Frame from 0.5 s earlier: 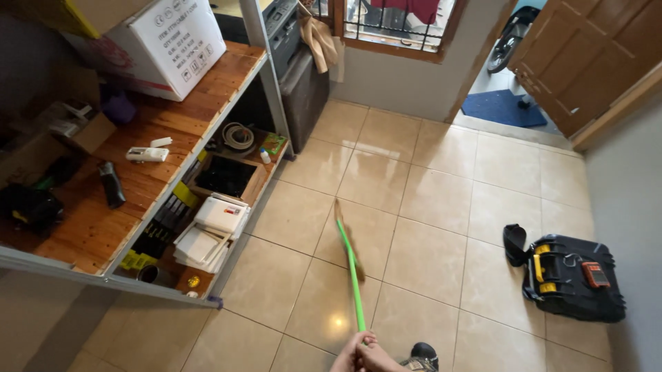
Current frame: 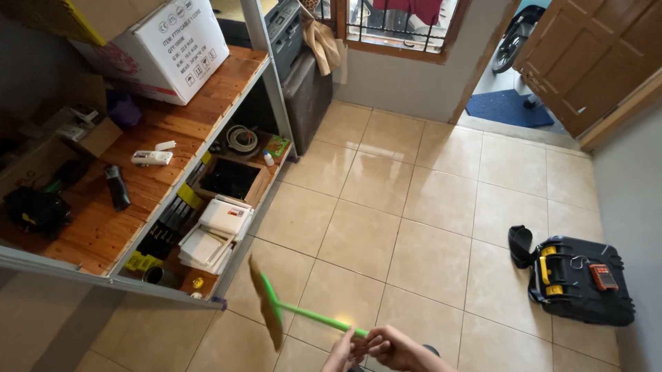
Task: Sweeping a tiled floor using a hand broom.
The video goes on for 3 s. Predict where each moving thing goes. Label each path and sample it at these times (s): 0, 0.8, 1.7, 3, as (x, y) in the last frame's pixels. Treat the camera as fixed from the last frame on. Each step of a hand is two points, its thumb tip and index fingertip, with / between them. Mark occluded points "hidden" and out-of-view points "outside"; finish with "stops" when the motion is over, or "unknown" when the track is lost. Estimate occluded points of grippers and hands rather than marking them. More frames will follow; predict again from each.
green-handled broom: (281, 306) (382, 234) (372, 272) (402, 275)
left hand: (354, 323)/(364, 335) (344, 331)/(354, 333) (342, 325)/(355, 329) (373, 327)/(385, 332)
right hand: (372, 334)/(373, 336) (377, 331)/(380, 330) (427, 301)/(432, 301) (444, 307)/(449, 307)

